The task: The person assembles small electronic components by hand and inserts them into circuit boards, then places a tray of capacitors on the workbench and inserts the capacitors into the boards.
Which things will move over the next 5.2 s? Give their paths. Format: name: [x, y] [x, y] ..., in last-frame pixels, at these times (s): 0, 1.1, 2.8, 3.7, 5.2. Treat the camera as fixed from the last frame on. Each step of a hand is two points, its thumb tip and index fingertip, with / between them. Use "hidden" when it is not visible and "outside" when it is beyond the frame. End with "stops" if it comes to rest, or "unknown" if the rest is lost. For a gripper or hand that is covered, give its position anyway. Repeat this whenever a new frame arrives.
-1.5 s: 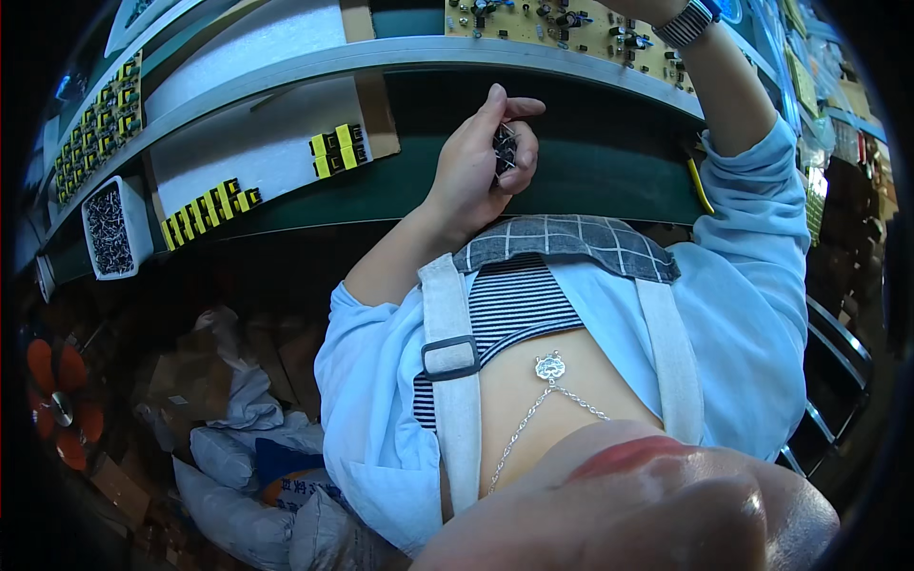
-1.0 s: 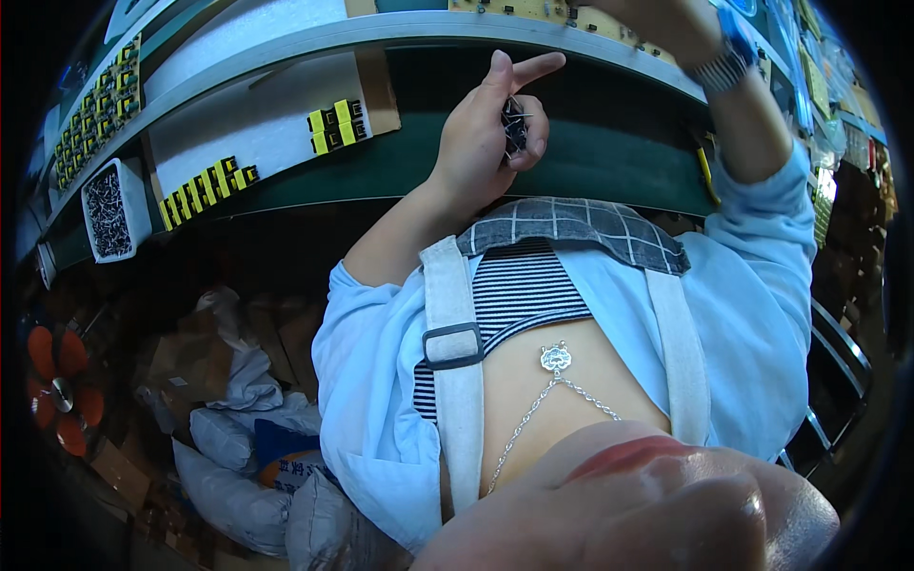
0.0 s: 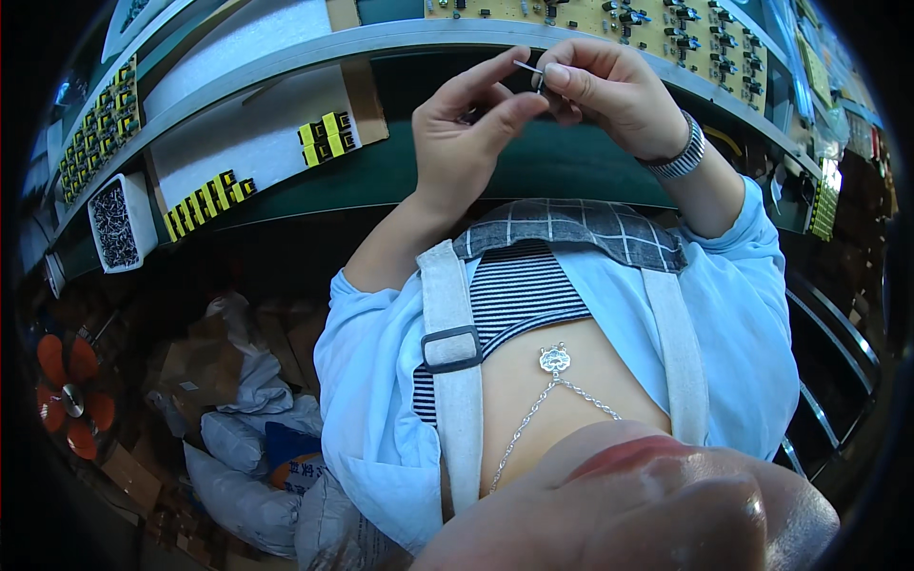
bunch of small black capacitors: [470, 116] [498, 121] [498, 123] [513, 126] [537, 127]
left hand: [524, 99]/[519, 55] [483, 66]/[536, 80] [486, 64]/[534, 85] [500, 56]/[555, 86] [532, 71]/[560, 80]
right hand: [561, 87]/[535, 82] outside outside [575, 19]/outside [590, 79]/[585, 47]

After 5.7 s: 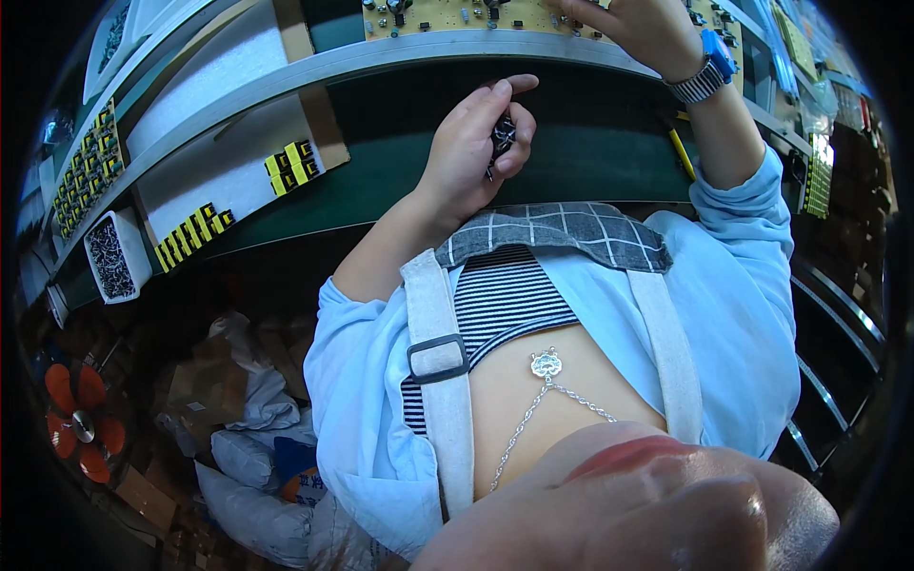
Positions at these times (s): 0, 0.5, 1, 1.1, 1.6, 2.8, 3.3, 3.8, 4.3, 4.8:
bunch of small black capacitors: [503, 137] [506, 140] [511, 156] [515, 156] [487, 125] [520, 133] [500, 129] [489, 125] [515, 126] [522, 136]
left hand: [496, 83]/[530, 84] [506, 84]/[543, 89] [489, 65]/[550, 84] [488, 61]/[553, 83] [544, 119]/[535, 77] [530, 82]/[550, 60] [564, 129]/[536, 53] [549, 115]/[544, 80] [510, 63]/[547, 69] [520, 76]/[565, 90]
right hand: [555, 0]/outside [555, 7]/outside [526, 123]/[515, 108] [527, 129]/[516, 112] [558, 89]/[530, 92] outside [565, 96]/[561, 101] [566, 101]/[558, 85] outside outside

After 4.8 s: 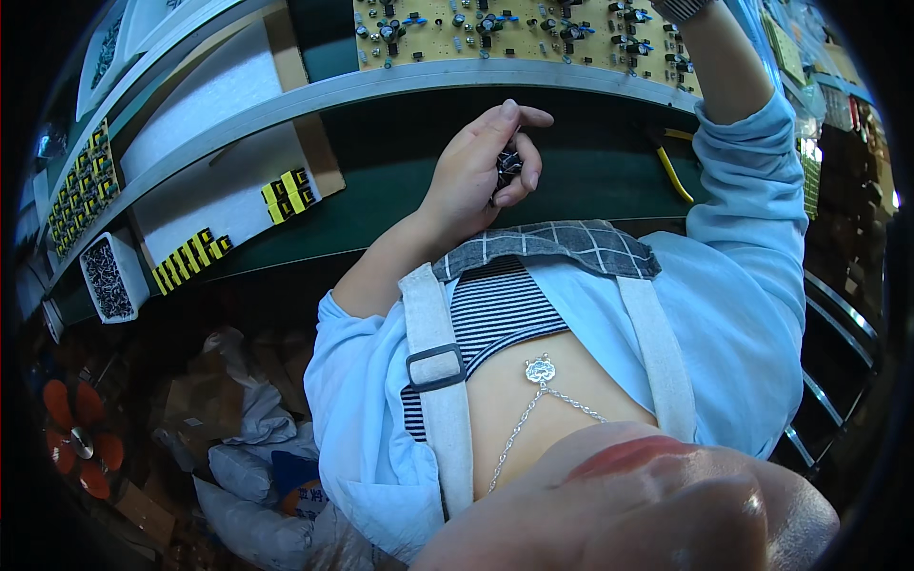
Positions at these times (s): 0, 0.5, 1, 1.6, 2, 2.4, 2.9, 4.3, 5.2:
bunch of small black capacitors: [507, 164] [508, 165] [506, 162] [468, 142] [467, 140] [489, 149] [511, 159] [538, 155] [464, 177]
small black capacitor: hidden hidden hidden [533, 113] [527, 113] [532, 73] hidden hidden hidden
left hand: [505, 106]/[548, 117] [506, 105]/[550, 108] [503, 101]/[546, 104] [519, 129]/[516, 105] [509, 123]/[509, 104] [493, 111]/[519, 100] [511, 105]/[549, 105] [537, 98]/[564, 93] [450, 108]/[486, 123]
right hand: outside outside outside [545, 99]/[532, 95] [546, 116]/[533, 105] [537, 90]/[526, 62] outside [579, 138]/[556, 120] [538, 146]/[530, 122]

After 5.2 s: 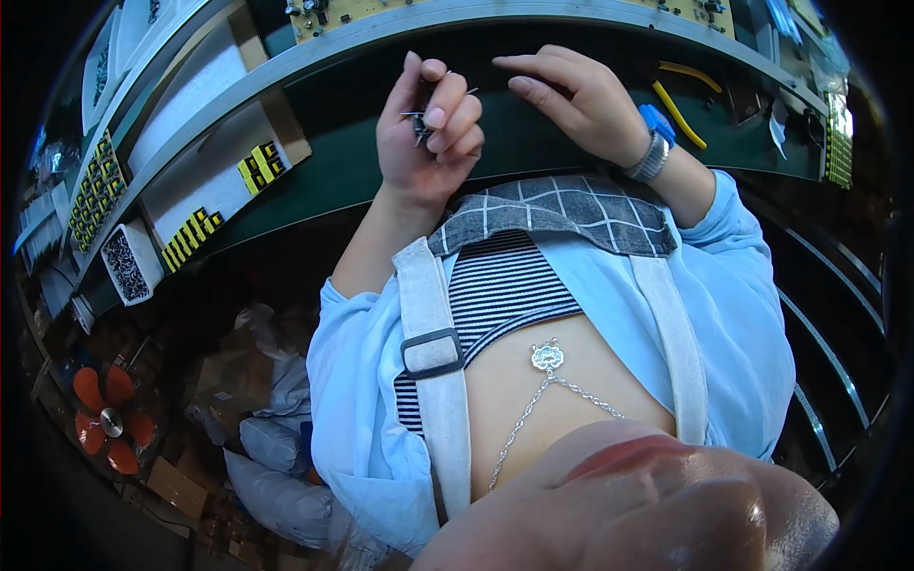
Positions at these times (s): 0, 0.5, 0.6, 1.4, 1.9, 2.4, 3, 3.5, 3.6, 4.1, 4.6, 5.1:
bunch of small black capacitors: [423, 127] [460, 122] [455, 112] [465, 105] [494, 102] [504, 118] [510, 125] [495, 121] [504, 122] [485, 107] [501, 113] [514, 118]
small black capacitor: hidden [523, 76] [521, 81] [536, 76] [521, 56] hidden hidden hidden hidden hidden hidden hidden
small black capacitor: hidden hidden hidden hidden hidden hidden hidden [519, 73] [520, 65] [545, 79] [529, 53] hidden
left hand: [404, 60]/[433, 66] [435, 54]/[492, 38] [485, 83]/[510, 63] [533, 98]/[527, 56] [493, 51]/[528, 52] [504, 54]/[539, 46] [511, 58]/[549, 49] [472, 50]/[532, 13] [481, 51]/[536, 20] [534, 88]/[527, 55] [495, 48]/[530, 55] [514, 43]/[553, 59]
right hand: [516, 90]/[506, 65] [548, 75]/[532, 66] [550, 75]/[539, 67] [554, 84]/[536, 92] [540, 78]/[531, 50] outside outside [547, 99]/[519, 71] [545, 90]/[521, 67] [561, 85]/[543, 80] [549, 82]/[545, 38] outside

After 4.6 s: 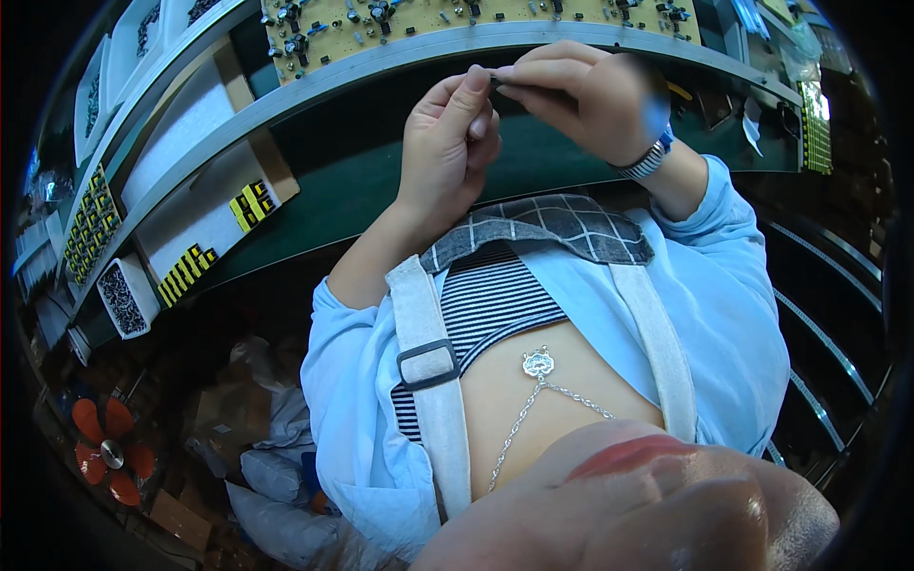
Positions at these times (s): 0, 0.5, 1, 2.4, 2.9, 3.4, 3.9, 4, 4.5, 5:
bunch of small black capacitors: [471, 137] [485, 140] [482, 134] hidden [503, 142] [503, 137] [506, 142] [506, 132] hidden hidden
small black capacitor: hidden hidden hidden hidden hidden hidden hidden [510, 104] [544, 94] [555, 96]
left hand: [461, 77]/[495, 80] [481, 66]/[520, 79] [459, 70]/[525, 96] [478, 92]/[501, 80] [501, 85]/[535, 86] [502, 79]/[538, 108] [481, 65]/[551, 87] [476, 64]/[543, 74] [527, 97]/[530, 77] [548, 120]/[550, 90]
right hand: [515, 105]/[508, 63] outside outside [523, 96]/[510, 63] outside outside [529, 133]/[521, 120] [536, 120]/[527, 110] [565, 94]/[546, 80] [571, 107]/[552, 95]

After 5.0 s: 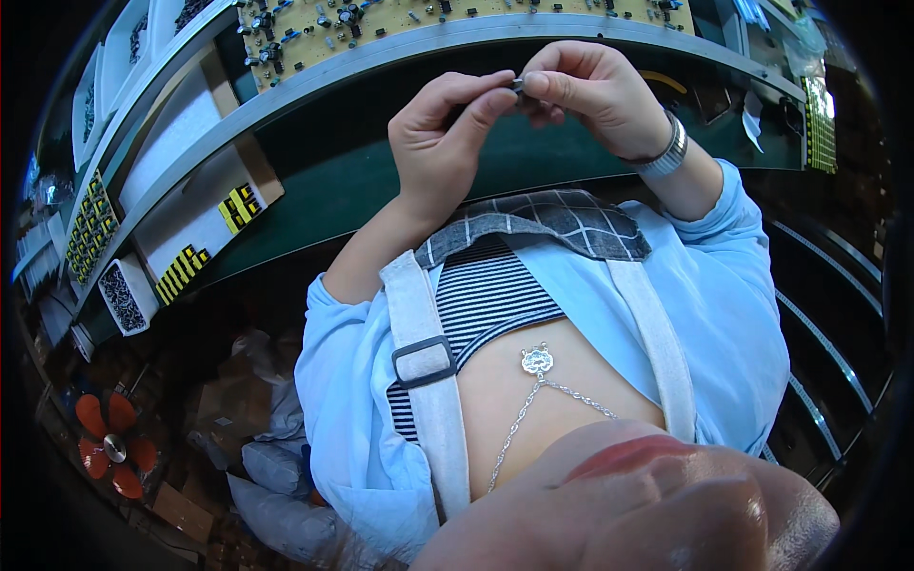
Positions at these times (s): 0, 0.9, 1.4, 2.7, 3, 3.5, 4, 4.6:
bunch of small black capacitors: hidden [502, 126] [498, 130] hidden hidden [486, 125] [484, 121] [481, 117]
left hand: [510, 111]/[512, 79] [502, 76]/[538, 78] [495, 71]/[537, 75] [519, 91]/[527, 95] [517, 100]/[526, 84] [542, 123]/[535, 75] [503, 77]/[532, 72] [540, 109]/[536, 77]
right hand: [535, 96]/[518, 84] outside outside [566, 93]/[538, 98] [548, 122]/[528, 98] [562, 100]/[545, 108] [551, 87]/[544, 63] [570, 98]/[553, 71]

